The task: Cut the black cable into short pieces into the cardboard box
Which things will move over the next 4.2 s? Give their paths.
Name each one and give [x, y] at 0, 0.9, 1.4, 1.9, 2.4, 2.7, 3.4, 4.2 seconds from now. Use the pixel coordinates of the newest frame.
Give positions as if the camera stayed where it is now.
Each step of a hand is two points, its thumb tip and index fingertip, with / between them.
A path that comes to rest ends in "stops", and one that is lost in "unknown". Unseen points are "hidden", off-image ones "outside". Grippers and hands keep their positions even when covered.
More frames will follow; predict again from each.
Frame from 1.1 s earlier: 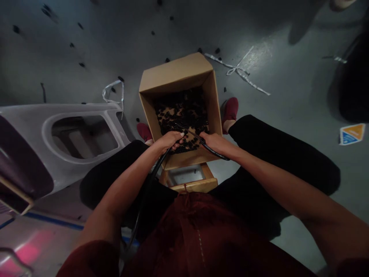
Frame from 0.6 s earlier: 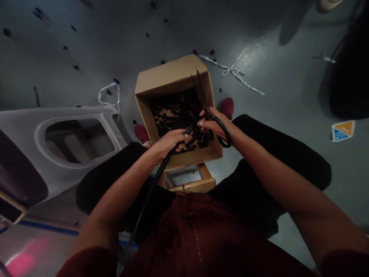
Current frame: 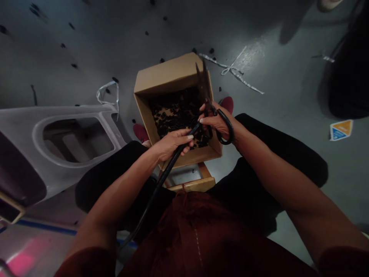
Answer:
black cable: [165, 172] [146, 164] [146, 162] [145, 162] [145, 161] [145, 162] [147, 163] hidden
large black scissors: [209, 107] [197, 121] [194, 128] [194, 126] [195, 128] [195, 128] [196, 130] [197, 134]
left hand: [196, 137]/[197, 137] [172, 114]/[173, 109] [174, 115]/[176, 112] [177, 118]/[179, 116] [178, 122]/[181, 119] [178, 123]/[181, 120] [179, 123]/[175, 128] unknown
right hand: [198, 123]/[201, 112] [191, 132]/[193, 126] [190, 138]/[190, 131] [189, 136]/[189, 135] [189, 139]/[190, 133] [191, 137]/[192, 134] [194, 137]/[195, 136] [196, 139]/[197, 137]

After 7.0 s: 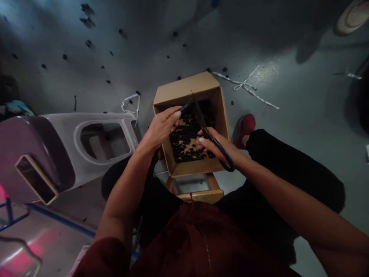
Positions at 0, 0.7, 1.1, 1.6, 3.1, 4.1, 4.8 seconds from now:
black cable: [154, 162] [154, 159] [157, 160] [161, 158] [171, 166] [177, 168] [163, 161]
large black scissors: [205, 129] [204, 134] [206, 134] [208, 134] [220, 124] [231, 109] [210, 132]
left hand: [184, 111]/[187, 110] [186, 116]/[189, 116] [192, 119]/[194, 119] [193, 120]/[195, 120] [201, 141]/[208, 136] [210, 135]/[208, 141] [192, 122]/[195, 124]
right hand: [198, 140]/[199, 135] [196, 144]/[198, 132] [198, 141]/[200, 133] [203, 140]/[203, 135] [210, 133]/[211, 127] [216, 125]/[221, 115] [204, 140]/[205, 137]

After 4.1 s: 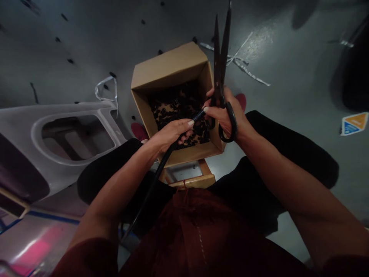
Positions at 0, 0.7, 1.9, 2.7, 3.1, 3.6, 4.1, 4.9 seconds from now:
black cable: [162, 165] [145, 158] [143, 157] [145, 157] [147, 158] [151, 159] [160, 168] [160, 164]
large black scissors: [220, 88] [198, 119] [196, 127] [198, 127] [197, 129] [199, 127] [202, 111] [224, 85]
left hand: [196, 123]/[194, 130] [175, 109]/[179, 110] [178, 114]/[178, 122] [180, 116]/[174, 124] [180, 118]/[174, 126] [183, 121]/[181, 126] [196, 134]/[196, 136] [195, 120]/[198, 124]
right hand: [203, 110]/[208, 97] [190, 129]/[192, 125] [188, 138]/[190, 127] [196, 134]/[193, 130] [197, 136]/[194, 133] [198, 132]/[197, 131] [196, 126]/[197, 118] [205, 102]/[209, 90]

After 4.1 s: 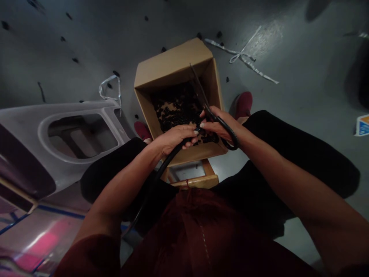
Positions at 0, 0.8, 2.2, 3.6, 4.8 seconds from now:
black cable: [163, 168] [163, 164] [145, 157] [146, 159] [149, 160]
large black scissors: [207, 110] [231, 82] [205, 110] [198, 124] [199, 126]
left hand: [200, 134]/[201, 136] [200, 120]/[203, 124] [172, 103]/[175, 101] [181, 111]/[184, 113] [178, 115]/[179, 119]
right hand: [200, 125]/[201, 117] [211, 101]/[215, 87] [196, 120]/[199, 115] [191, 130]/[192, 127] [197, 133]/[196, 133]

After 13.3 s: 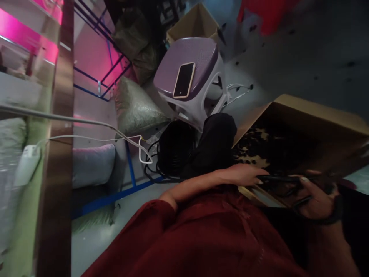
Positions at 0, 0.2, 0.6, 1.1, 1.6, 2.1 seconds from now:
black cable: [271, 179] [287, 182] [291, 178] [288, 167] [285, 170] [286, 173]
large black scissors: hidden hidden [345, 190] [296, 200] [285, 196] [285, 198]
left hand: [260, 180]/[274, 178] [282, 188]/[285, 182] [280, 173]/[284, 172] [288, 171]/[288, 169] [283, 173]/[285, 171] [282, 174]/[285, 175]

